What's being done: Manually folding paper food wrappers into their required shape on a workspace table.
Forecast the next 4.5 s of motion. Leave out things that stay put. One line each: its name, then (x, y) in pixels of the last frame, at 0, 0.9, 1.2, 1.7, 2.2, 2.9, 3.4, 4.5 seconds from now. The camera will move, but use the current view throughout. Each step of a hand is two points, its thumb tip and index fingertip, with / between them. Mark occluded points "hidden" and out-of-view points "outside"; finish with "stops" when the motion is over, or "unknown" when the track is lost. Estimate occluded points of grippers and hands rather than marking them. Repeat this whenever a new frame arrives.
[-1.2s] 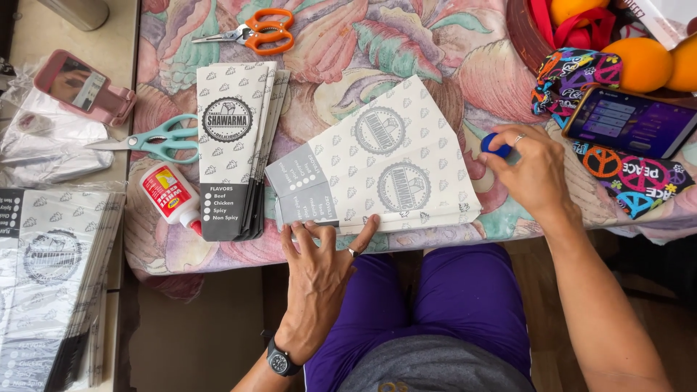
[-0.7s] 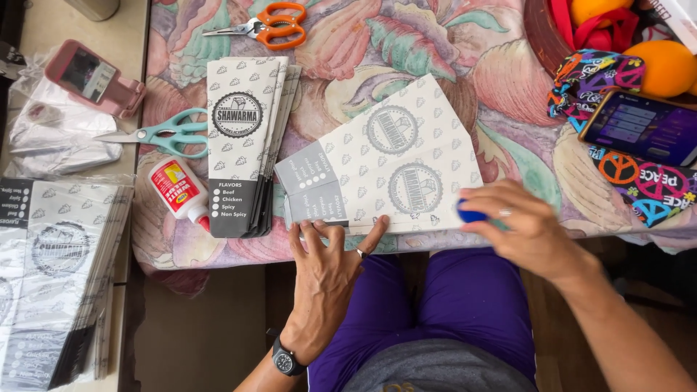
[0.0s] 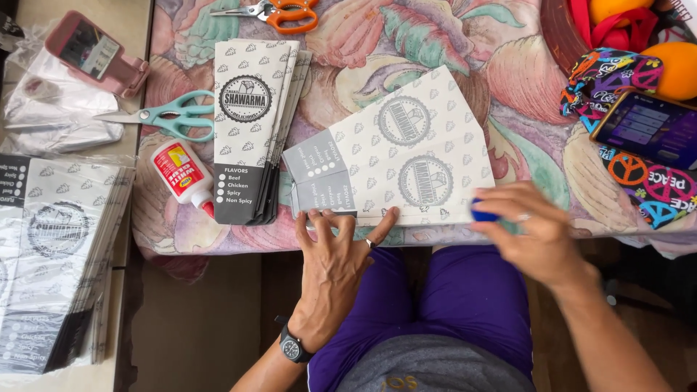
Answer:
round blue cap: (482, 209) (378, 218) (374, 220) (340, 210) (330, 211) (281, 210) (280, 213) (277, 202)
left hand: (360, 243)/(397, 208) (363, 242)/(353, 213) (365, 241)/(332, 207) (364, 238)/(350, 208) (334, 228)/(337, 223) (288, 211)/(282, 210) (287, 217)/(281, 214) (337, 236)/(346, 225)
right hand: (470, 220)/(476, 208) (369, 231)/(363, 208) (368, 238)/(370, 204) (374, 226)/(378, 208) (403, 227)/(397, 221) (411, 219)/(398, 211) (401, 223)/(393, 213) (391, 232)/(391, 215)

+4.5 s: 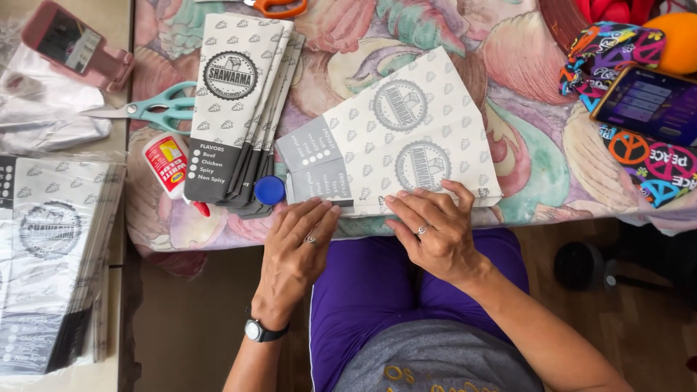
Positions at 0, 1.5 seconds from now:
left hand: (332, 222)/(341, 211) (345, 209)/(357, 196)
right hand: (388, 217)/(386, 199) (388, 192)/(395, 200)

